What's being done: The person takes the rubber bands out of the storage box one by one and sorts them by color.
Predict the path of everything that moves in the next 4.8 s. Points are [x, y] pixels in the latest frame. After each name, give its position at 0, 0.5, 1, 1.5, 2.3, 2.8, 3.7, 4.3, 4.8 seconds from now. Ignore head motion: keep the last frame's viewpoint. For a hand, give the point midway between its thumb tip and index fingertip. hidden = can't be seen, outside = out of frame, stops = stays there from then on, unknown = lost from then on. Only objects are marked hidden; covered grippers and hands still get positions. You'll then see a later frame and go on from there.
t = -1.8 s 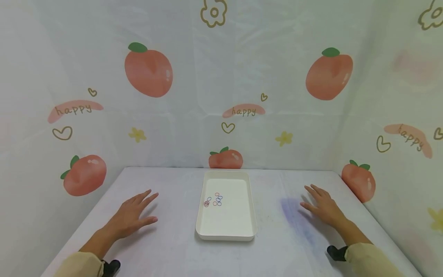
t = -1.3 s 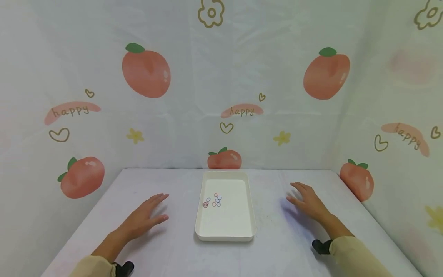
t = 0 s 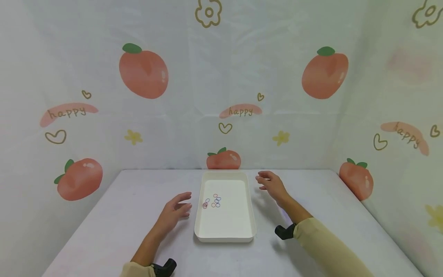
blue rubber band: [219, 199] [219, 199] [219, 199] [219, 199] [219, 199] [219, 198] [222, 195] [231, 186] [246, 185]
left hand: [189, 201] [193, 204] [195, 209] stops
right hand: [256, 176] [239, 178] [226, 182] [219, 190] [217, 199] [217, 200] [220, 195] [229, 186] [244, 185]

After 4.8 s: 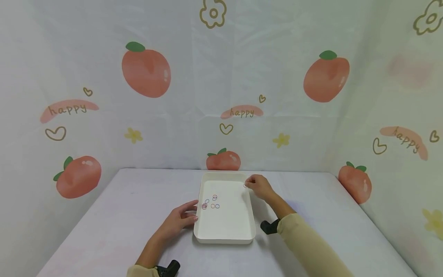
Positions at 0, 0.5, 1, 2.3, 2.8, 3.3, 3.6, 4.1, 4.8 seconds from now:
blue rubber band: [246, 186] [255, 190] [257, 192] stops
right hand: [244, 186] [254, 190] [256, 192] [256, 194] [250, 185] [239, 180] [231, 181] [221, 188] [215, 195]

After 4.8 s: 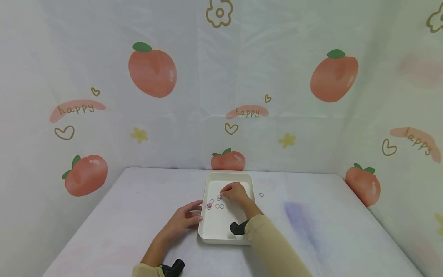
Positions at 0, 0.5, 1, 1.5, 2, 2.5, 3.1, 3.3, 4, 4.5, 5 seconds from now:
blue rubber band: [219, 199] [219, 199] [220, 198] [224, 195] [233, 188] [247, 185] [261, 191] [264, 192] stops
right hand: [220, 196] [217, 198] [218, 199] [222, 195] [231, 188] [246, 184] [259, 189] [263, 192] [267, 196] [267, 196] [266, 189]

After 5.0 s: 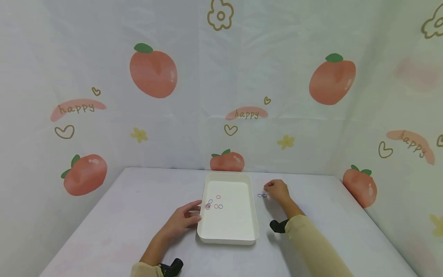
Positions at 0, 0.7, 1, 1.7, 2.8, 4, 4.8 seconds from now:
blue rubber band: [221, 206] [221, 206] [221, 206] [221, 206] [220, 206] [226, 203] [246, 190]
right hand: [264, 190] [254, 183] [246, 181] [229, 187] [219, 207] [224, 202] [244, 189]

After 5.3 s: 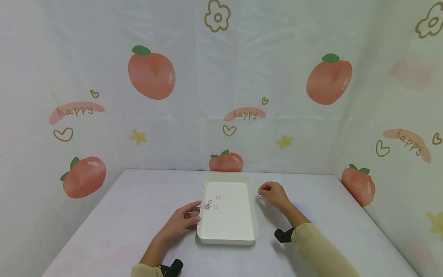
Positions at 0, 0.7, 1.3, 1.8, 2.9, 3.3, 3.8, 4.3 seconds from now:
blue rubber band: [260, 193] [267, 194] [268, 195] [268, 195] hidden hidden [269, 196] [269, 196]
right hand: [259, 193] [267, 195] [268, 196] [268, 196] [254, 184] [241, 182] [229, 187] [225, 191]

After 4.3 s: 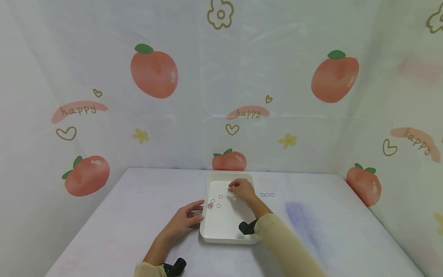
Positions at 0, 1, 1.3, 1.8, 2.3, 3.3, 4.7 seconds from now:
red rubber band: [221, 196] [221, 196] [221, 197] [220, 199] [224, 197] [255, 192] [264, 200]
right hand: [227, 190] [219, 197] [219, 199] [218, 200] [221, 197] [253, 193] [263, 200]

